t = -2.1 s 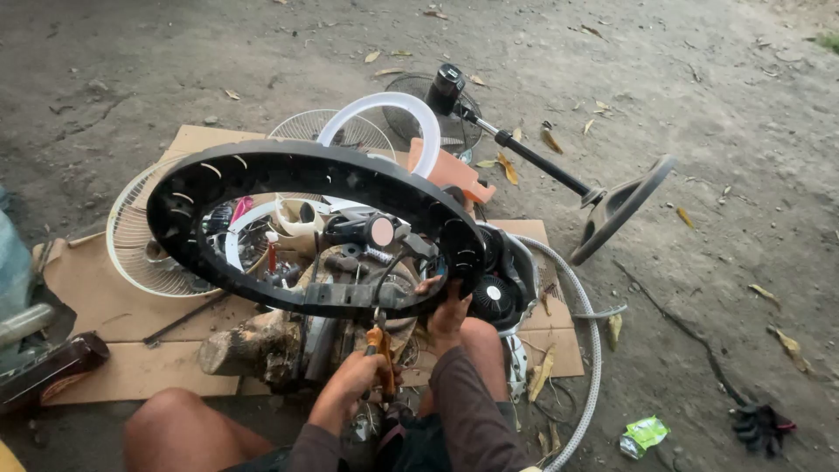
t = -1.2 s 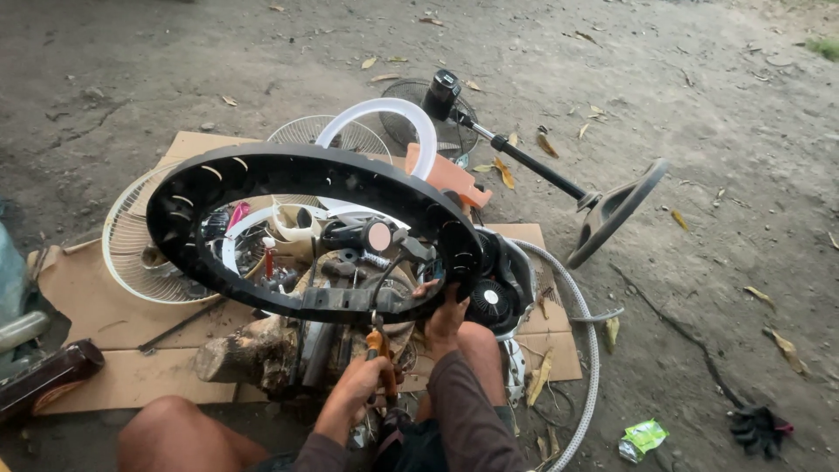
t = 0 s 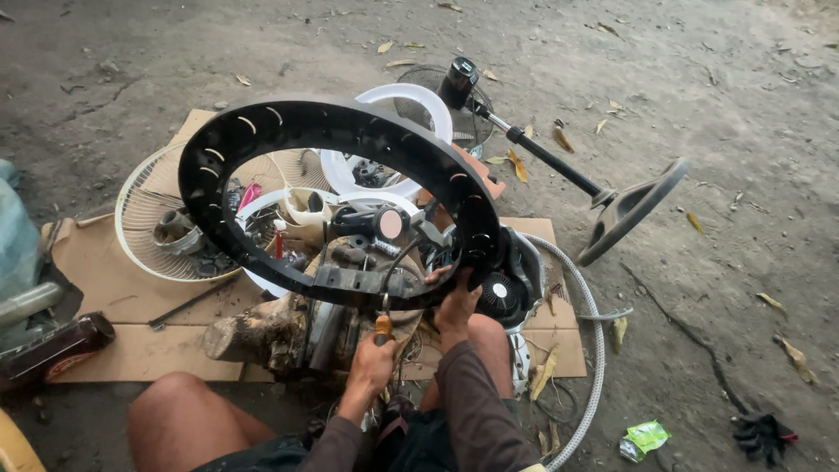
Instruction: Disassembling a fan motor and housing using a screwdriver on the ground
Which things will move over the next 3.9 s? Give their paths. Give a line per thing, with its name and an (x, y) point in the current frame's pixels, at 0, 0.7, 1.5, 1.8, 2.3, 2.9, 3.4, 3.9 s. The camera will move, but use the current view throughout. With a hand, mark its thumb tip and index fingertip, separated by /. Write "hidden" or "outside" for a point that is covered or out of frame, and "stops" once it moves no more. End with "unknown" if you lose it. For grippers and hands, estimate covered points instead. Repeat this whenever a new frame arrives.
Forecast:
black plastic fan ring housing: (338, 206) (348, 203) (343, 224) (347, 222) (340, 228) (333, 231) (328, 230) (335, 223)
left hand: (390, 343)/(393, 351) (374, 346)/(368, 335) (400, 365)/(403, 355) (398, 352)/(402, 349) (400, 342)/(400, 349) (402, 349)/(400, 354) (399, 344)/(396, 335) (375, 330)/(369, 316)
right hand: (470, 265)/(445, 271) (470, 271)/(444, 278) (489, 272)/(462, 275) (489, 273)/(467, 276) (494, 274)/(456, 278) (487, 268)/(455, 274) stops

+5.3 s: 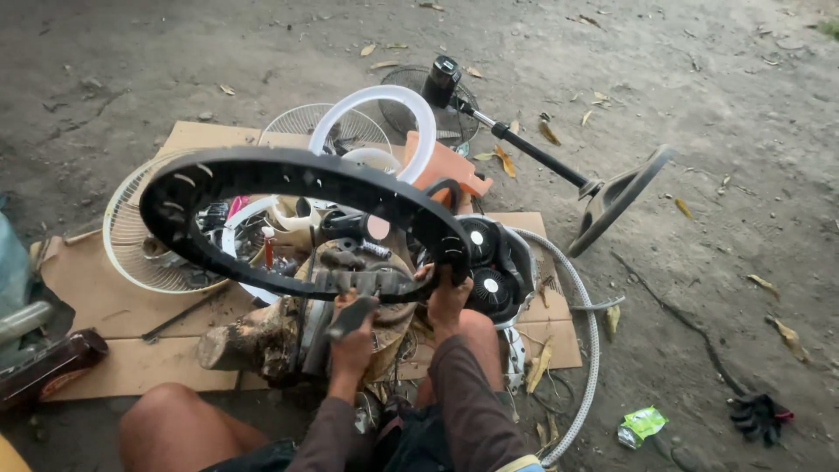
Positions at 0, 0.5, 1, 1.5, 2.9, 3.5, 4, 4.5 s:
black plastic fan ring housing: (305, 224) (309, 212) (300, 216) (300, 209) (397, 197) (300, 136) stops
orange-handled pliers: hidden hidden (326, 317) (375, 329) (310, 363) (313, 337) (316, 329) (325, 327)
left hand: (372, 308)/(372, 298) (366, 308)/(360, 290) (340, 319)/(346, 312) (388, 345)/(383, 333) (323, 377)/(318, 371) (333, 344)/(329, 338) (332, 328)/(337, 320) (348, 333)/(348, 320)
right hand: (442, 257)/(426, 274) (446, 261)/(427, 267) (442, 257)/(424, 267) (444, 261)/(424, 273) (458, 253)/(449, 262) (357, 321)/(356, 314) (374, 317)/(368, 300) (371, 316)/(366, 290)

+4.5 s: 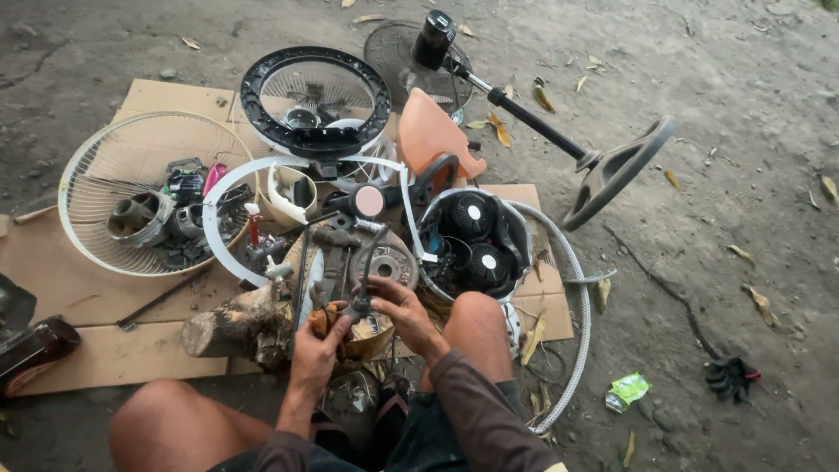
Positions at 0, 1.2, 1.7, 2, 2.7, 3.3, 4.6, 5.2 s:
orange-handled pliers: (323, 319) (331, 322) (359, 311) (358, 313) (351, 318) stops
small black fan part with cable: (359, 305) (377, 286) (403, 285) (417, 272) (420, 280) (420, 275) (432, 269) (427, 267)
dark-handled screwdriver: hidden (328, 293) (328, 293) (328, 293) (327, 317) (322, 332) (297, 344) (367, 335)
left hand: (348, 323)/(347, 308) (351, 324)/(350, 313) (373, 334)/(351, 298) (357, 318)/(353, 305) (322, 326)/(318, 332) (331, 349)/(321, 323) (305, 348)/(289, 328) (358, 362)/(359, 336)
right hand: (372, 305)/(365, 277) (374, 300)/(374, 267) (408, 274)/(413, 266) (419, 267)/(428, 261) (414, 268)/(415, 268) (418, 269)/(419, 259) (458, 254)/(424, 262) (450, 254)/(418, 266)

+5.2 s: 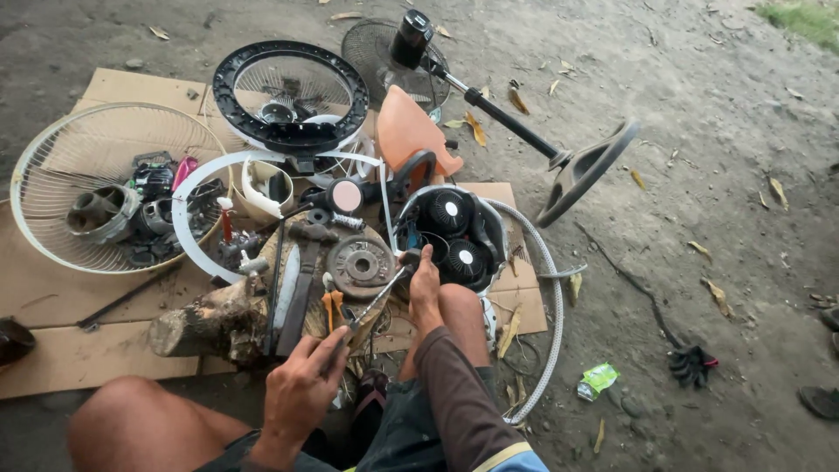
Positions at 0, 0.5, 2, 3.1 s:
dark-handled screwdriver: (357, 321) (359, 321) (349, 327) (340, 332)
right hand: (433, 246)/(401, 259) (425, 246)/(395, 259) (412, 250)/(389, 271) (391, 269)/(393, 281)

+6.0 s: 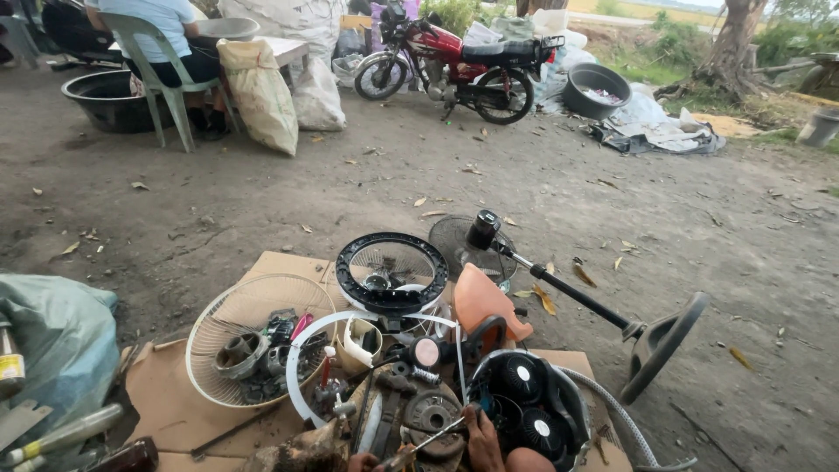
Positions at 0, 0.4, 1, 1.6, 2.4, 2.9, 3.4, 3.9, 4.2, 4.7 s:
dark-handled screwdriver: hidden (407, 449) (405, 451) (406, 450) (405, 451) (401, 459) (394, 436) (406, 432) (407, 425) (410, 420)
right hand: (469, 408)/(459, 416) (469, 406)/(458, 414) (469, 410)/(458, 416) (470, 407)/(459, 414) (470, 406)/(457, 414) (469, 410)/(455, 417) (474, 398)/(452, 400) (473, 398)/(452, 399) (467, 401)/(459, 394) (473, 398)/(450, 398)

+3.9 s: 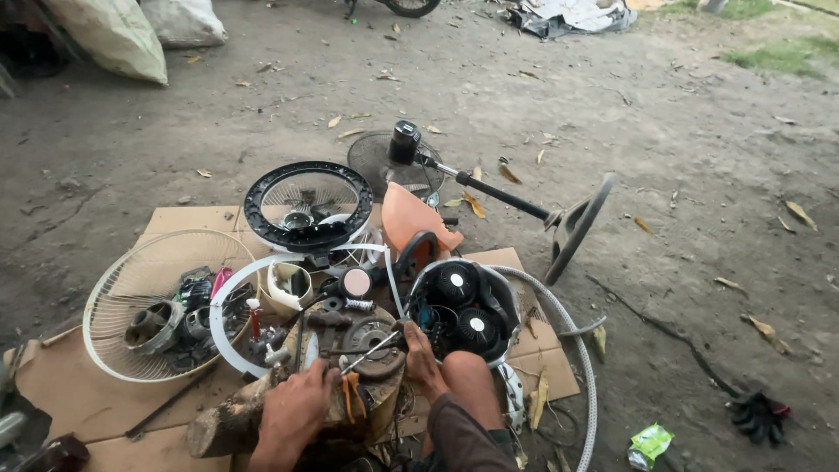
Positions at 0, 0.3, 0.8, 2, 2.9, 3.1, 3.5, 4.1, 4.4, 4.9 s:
small black fan part with cable: (401, 334) (395, 338) (399, 339) (379, 347) (385, 344) (404, 338) (394, 332) (390, 333) (396, 337) (432, 324)
dark-handled screwdriver: (345, 371) (345, 363) (349, 357) (336, 365) (343, 371) (345, 365) (350, 356) (368, 375) (385, 372) (395, 393)
left hand: (338, 373)/(323, 378) (347, 373)/(339, 346) (349, 369)/(340, 357) (370, 351)/(368, 347) (368, 361)/(359, 345) (363, 373)/(359, 363) (357, 369)/(346, 361) (372, 385)/(367, 372) (387, 396)/(382, 357) (390, 432)/(387, 392)
right hand: (409, 324)/(389, 328) (403, 328)/(397, 321) (408, 324)/(387, 327) (386, 343)/(377, 332) (396, 335)/(392, 328) (415, 317)/(397, 319) (398, 326)/(384, 329) (399, 325)/(381, 327) (389, 332)/(384, 333) (456, 307)/(426, 319)

